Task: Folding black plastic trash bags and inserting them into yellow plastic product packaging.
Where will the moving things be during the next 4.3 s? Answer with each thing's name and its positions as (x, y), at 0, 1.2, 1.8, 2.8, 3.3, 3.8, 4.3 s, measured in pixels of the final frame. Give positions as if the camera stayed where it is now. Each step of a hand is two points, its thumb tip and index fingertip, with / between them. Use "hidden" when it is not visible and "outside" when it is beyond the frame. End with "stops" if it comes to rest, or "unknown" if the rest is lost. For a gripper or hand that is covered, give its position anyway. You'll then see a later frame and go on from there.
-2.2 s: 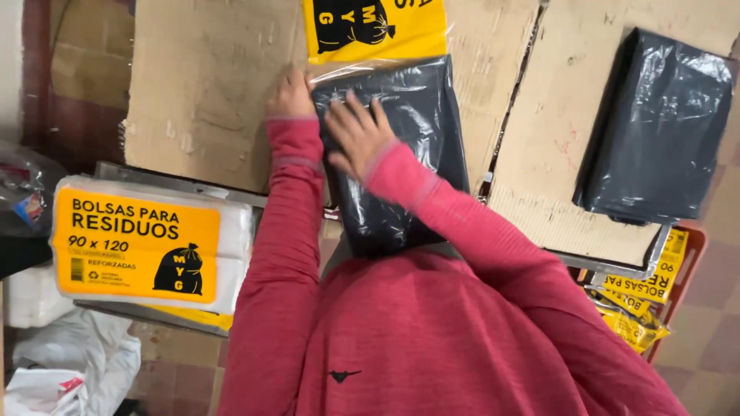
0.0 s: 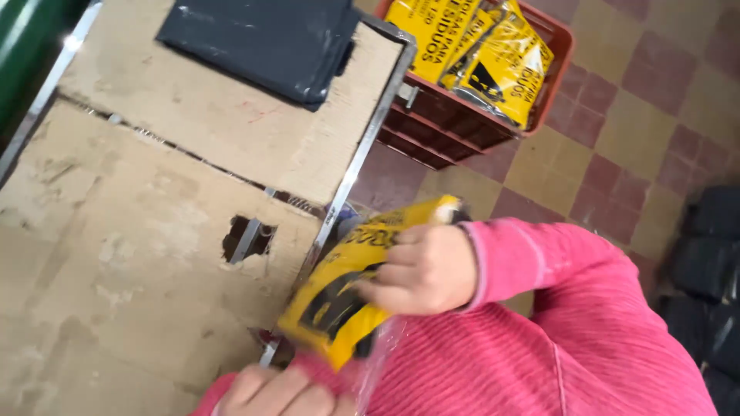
yellow plastic product package: (361, 281) (481, 83) stops
large black trash bag: hidden (77, 242) (30, 295) outside (9, 241) (110, 261) (131, 278)
left hand: (348, 389)/(341, 392) (270, 359)/(275, 358) (240, 305)/(261, 297) outside outside outside (129, 256)/(68, 250)
right hand: (385, 299)/(368, 290) (115, 50)/(121, 45) (194, 245)/(150, 234) (367, 123)/(362, 144) (228, 121)/(224, 95) (303, 140)/(300, 131) (173, 117)/(149, 85)

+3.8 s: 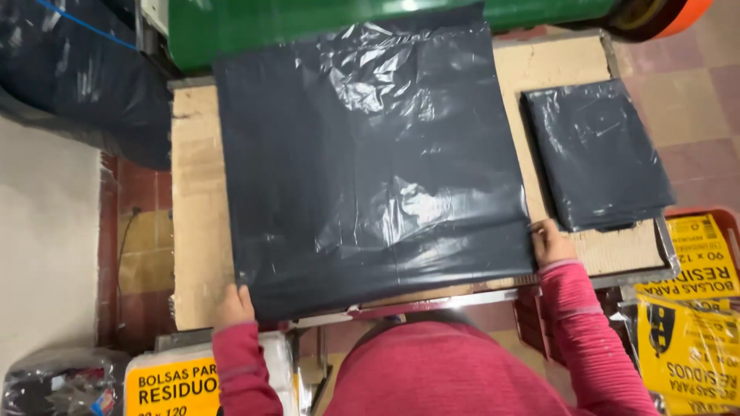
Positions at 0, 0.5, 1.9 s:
large black trash bag: (372, 168) (366, 185) (389, 176)
left hand: (244, 279)/(237, 283) (389, 176)/(377, 144) (235, 157)/(232, 149)
right hand: (533, 230)/(537, 223) (481, 143)/(492, 119) (534, 131)/(532, 123)

